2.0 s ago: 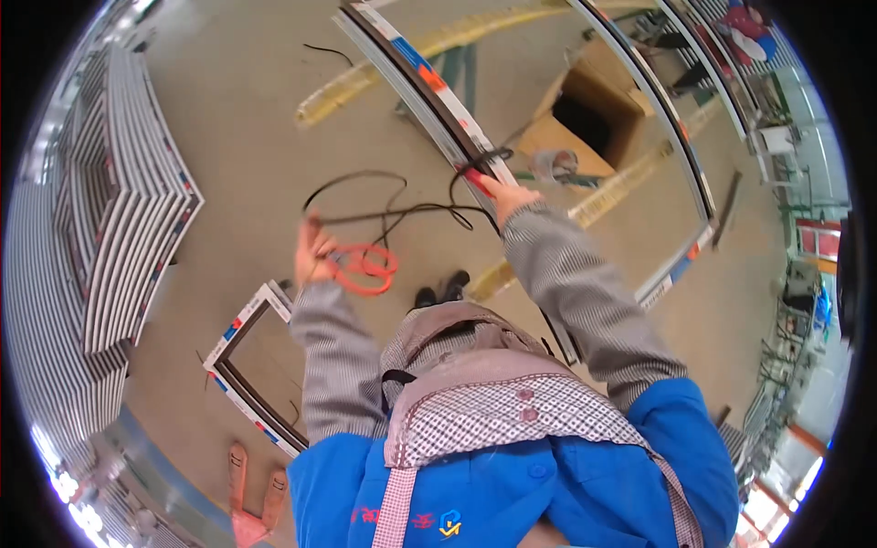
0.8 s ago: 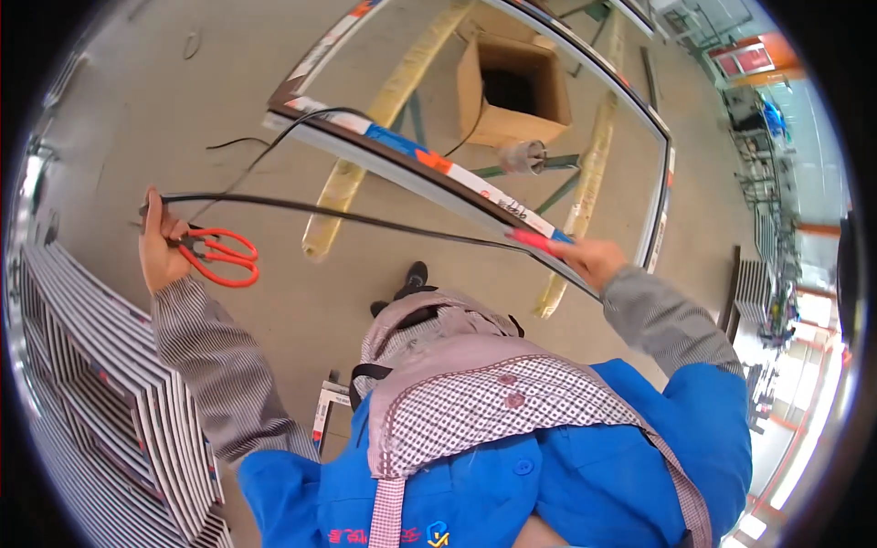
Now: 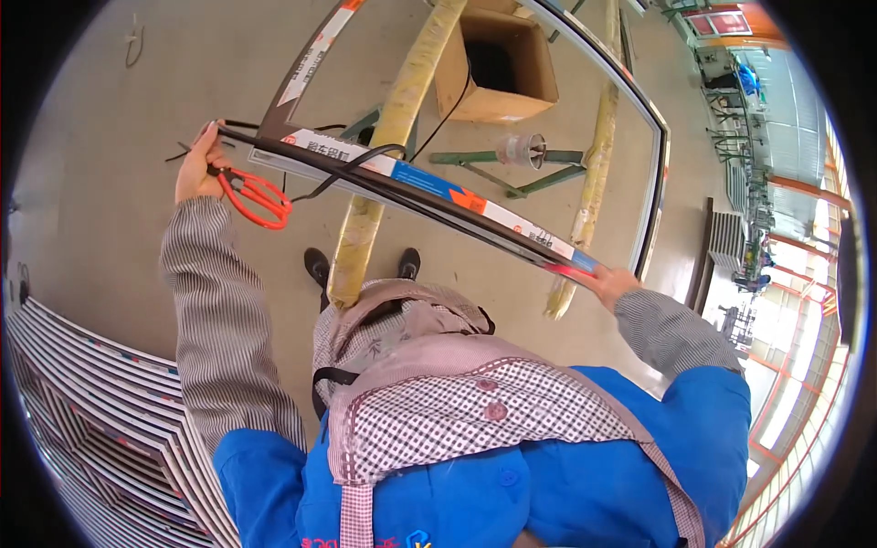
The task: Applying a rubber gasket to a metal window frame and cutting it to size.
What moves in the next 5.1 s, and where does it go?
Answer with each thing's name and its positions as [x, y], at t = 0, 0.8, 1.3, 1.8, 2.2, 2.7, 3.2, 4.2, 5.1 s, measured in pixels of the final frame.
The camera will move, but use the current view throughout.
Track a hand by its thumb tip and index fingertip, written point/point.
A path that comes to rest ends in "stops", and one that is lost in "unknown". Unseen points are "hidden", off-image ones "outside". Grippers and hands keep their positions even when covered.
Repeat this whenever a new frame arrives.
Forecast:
orange-handled scissors: [238, 188] [200, 180] [212, 177] [216, 177] [221, 173] [228, 255] [388, 281] [376, 268] [309, 140]
red double-ended roller tool: [578, 275] [251, 135] [394, 202] [324, 175] [395, 206] [420, 209] [588, 360] [555, 337] [423, 268]
black rubber gasket strip: [356, 178] [230, 140] [249, 147] [260, 155] [258, 152] [266, 163] stops
left hand: [209, 125]/[212, 125] [170, 129]/[173, 124] [185, 129]/[191, 126] [192, 132]/[195, 133] [199, 130]/[205, 127] [201, 197]/[213, 189] [393, 211]/[393, 211] [386, 209]/[383, 217] [228, 141]/[236, 131]
right hand: [602, 282]/[570, 270] [292, 140]/[256, 129] [438, 213]/[409, 201] [367, 183]/[333, 175] [438, 216]/[398, 206] [458, 221]/[428, 211] [590, 359]/[579, 363] [542, 339]/[540, 343] [395, 276]/[402, 275]

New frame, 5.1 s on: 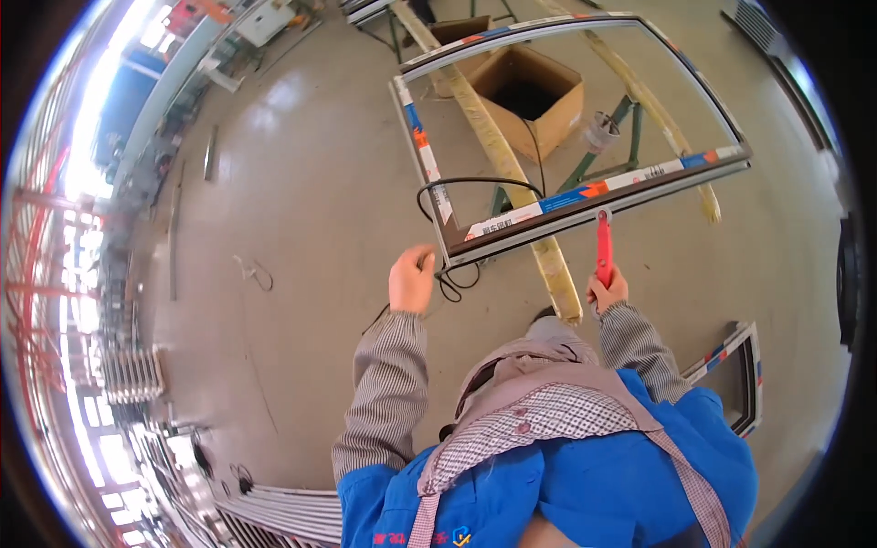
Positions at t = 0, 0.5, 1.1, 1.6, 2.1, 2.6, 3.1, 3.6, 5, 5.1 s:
orange-handled scissors: [476, 232] [406, 199] [314, 135] [299, 254] [351, 263] [442, 279] [395, 279] [391, 297] [398, 307] [407, 325]
red double-ended roller tool: [604, 256] [599, 271] [556, 321] [450, 210] [450, 217] stops
black rubber gasket strip: [445, 274] [497, 192] [390, 151] [372, 253] [442, 296] [468, 304] [457, 305] [462, 308] [471, 311] [471, 311]
left hand: [429, 257]/[429, 251] [466, 189]/[474, 175] [327, 102]/[325, 98] [294, 220]/[299, 222] [433, 255]/[440, 256] [443, 287]/[441, 291] [443, 260]/[444, 265] [446, 279]/[453, 287] [448, 288]/[455, 290] [448, 291]/[454, 291]
right hand: [592, 276]/[596, 273] [582, 286]/[587, 284] [553, 327]/[548, 326] [463, 230]/[471, 218] [476, 305]/[488, 304] [474, 281]/[468, 281] [418, 293]/[429, 296] [404, 290]/[383, 288] [404, 299]/[381, 308] [401, 312]/[387, 324]

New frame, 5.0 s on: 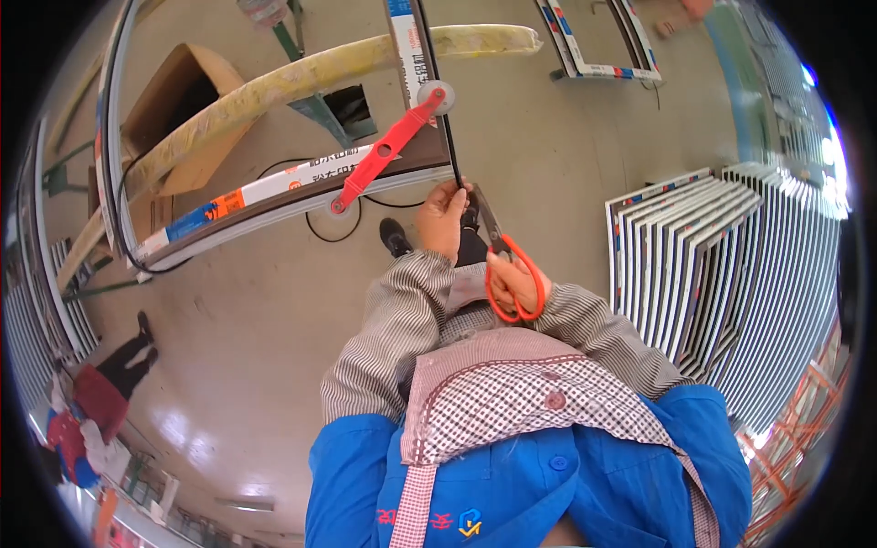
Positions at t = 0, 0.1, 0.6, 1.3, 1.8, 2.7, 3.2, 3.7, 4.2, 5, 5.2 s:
orange-handled scissors: [504, 258] [527, 246] [524, 222] [522, 208] [487, 230] [492, 229] [399, 261] [382, 252] [386, 250] [454, 226] [396, 230]
black rubber gasket strip: [459, 182] [461, 182] [450, 176] [453, 175] [449, 187] [446, 165] [450, 175] [434, 173] [433, 172] [422, 174] [394, 177]
left hand: [462, 191]/[464, 182] [466, 191]/[466, 182] [464, 183]/[459, 173] [466, 183]/[458, 172] [427, 204]/[438, 197] [442, 167]/[449, 177] [433, 202]/[418, 201] [418, 188]/[404, 182] [422, 186]/[408, 177] [387, 199]/[402, 194] [326, 225]/[346, 213]
right hand: [494, 249]/[502, 284] [510, 255]/[520, 277] [512, 217]/[530, 247] [516, 220]/[537, 222] [466, 184]/[475, 188] [457, 147]/[464, 160] [462, 177]/[464, 181] [436, 172]/[449, 178] [429, 176]/[439, 177] [472, 136]/[448, 108] [434, 115]/[376, 122]

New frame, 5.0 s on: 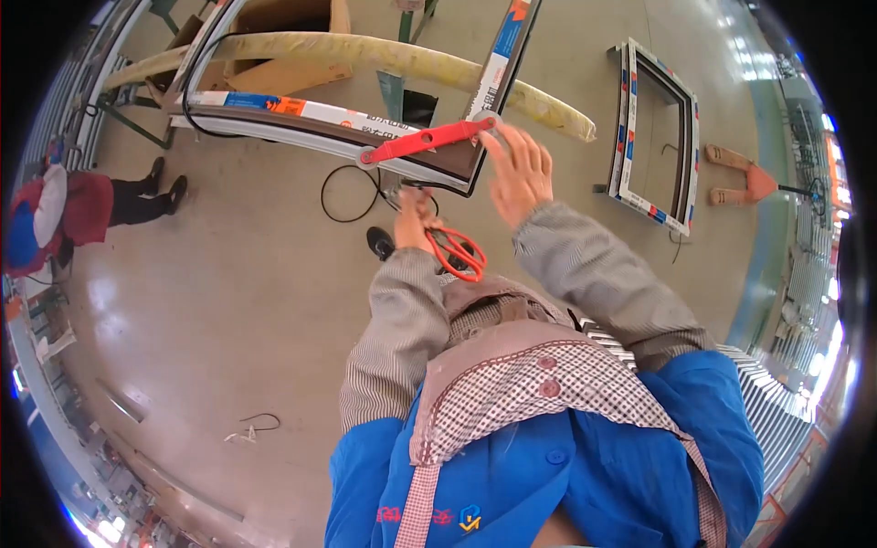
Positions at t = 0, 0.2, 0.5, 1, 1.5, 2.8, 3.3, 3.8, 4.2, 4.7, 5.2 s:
orange-handled scissors: [445, 245] [398, 222] [328, 209] [330, 186] [327, 191] [201, 154] [216, 176] [232, 189] [209, 183] [184, 186] [170, 136]
red double-ended roller tool: [429, 138] [424, 141] [471, 191] [456, 175] [339, 134] [203, 114] [225, 116] [572, 337] [431, 313] [507, 214] [461, 236]
black rubber gasket strip: [445, 189] [423, 179] [365, 177] [328, 141] [305, 136] [190, 117] [210, 122] [243, 131] [224, 132] [198, 126] [193, 90]
left hand: [407, 191]/[421, 196] [347, 182]/[368, 184] [282, 177]/[298, 181] [291, 135]/[292, 131] [293, 128]/[294, 125] [187, 117]/[190, 112] [199, 133]/[205, 135] [230, 125]/[236, 134] [216, 129]/[220, 136] [184, 129]/[192, 135] [197, 91]/[199, 97]
right hand: [502, 171]/[496, 138] [483, 141]/[439, 119] [520, 207]/[482, 183] [508, 191]/[463, 173] [376, 138]/[348, 133] [204, 113]/[206, 109] [207, 124]/[246, 115] [566, 348]/[573, 338] [422, 326]/[439, 321] [480, 203]/[484, 208] [442, 222]/[441, 229]

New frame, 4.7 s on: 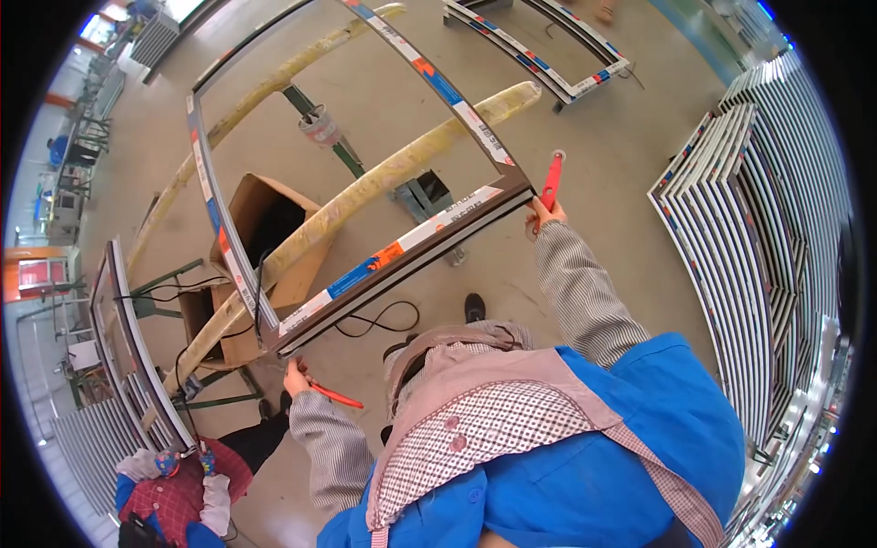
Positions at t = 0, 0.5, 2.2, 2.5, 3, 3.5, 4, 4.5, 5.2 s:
orange-handled scissors: [330, 393] [275, 375] [170, 332] [227, 343] [333, 416] [304, 402] [304, 396] [313, 406] [345, 424]
red double-ended roller tool: [552, 186] [542, 230] [300, 319] [308, 312] stops
black rubber gasket strip: [302, 344] [264, 328] [251, 327] [269, 359] [342, 356] [350, 350] [357, 360] stops
left hand: [289, 358]/[298, 356] [263, 328]/[269, 331] [144, 331]/[155, 328] [197, 305]/[208, 296] [321, 342]/[336, 347] [347, 366]/[350, 368] [349, 370]/[351, 370] [348, 369]/[349, 369] [354, 375]/[355, 369]
right hand: [534, 198]/[537, 198] [526, 234]/[529, 238] [323, 332]/[324, 321] [329, 323]/[327, 306] [320, 408]/[326, 407] [318, 397]/[292, 401] [323, 392]/[291, 391] [324, 400]/[301, 414] [342, 415]/[338, 435]

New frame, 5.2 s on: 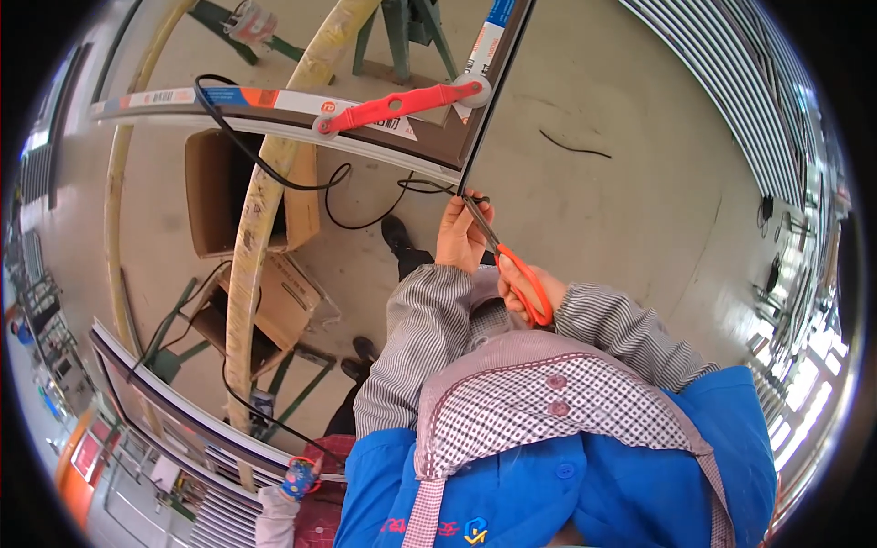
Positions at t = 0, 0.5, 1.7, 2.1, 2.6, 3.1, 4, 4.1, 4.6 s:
orange-handled scissors: [510, 266] [510, 261] [493, 263] [472, 246] [479, 258] [477, 247] [472, 259] [459, 263] [371, 237]
black rubber gasket strip: [458, 192] [458, 190] [453, 194] [458, 187] [462, 172] [462, 169] [464, 183] [460, 181] [448, 185]
left hand: [470, 205]/[467, 197] [467, 199]/[468, 191] [442, 212]/[452, 205] [440, 180]/[442, 179] [462, 176]/[459, 183] [457, 178]/[455, 187] [456, 181]/[460, 188] [452, 185]/[454, 192] [426, 190]/[413, 187]
right hand: [503, 252]/[505, 293] [500, 244]/[507, 288] [493, 271]/[506, 258] [462, 166]/[468, 181] [466, 156]/[472, 165] [466, 174]/[472, 180] [474, 173]/[474, 186] [466, 178]/[467, 190] [460, 188]/[458, 192]

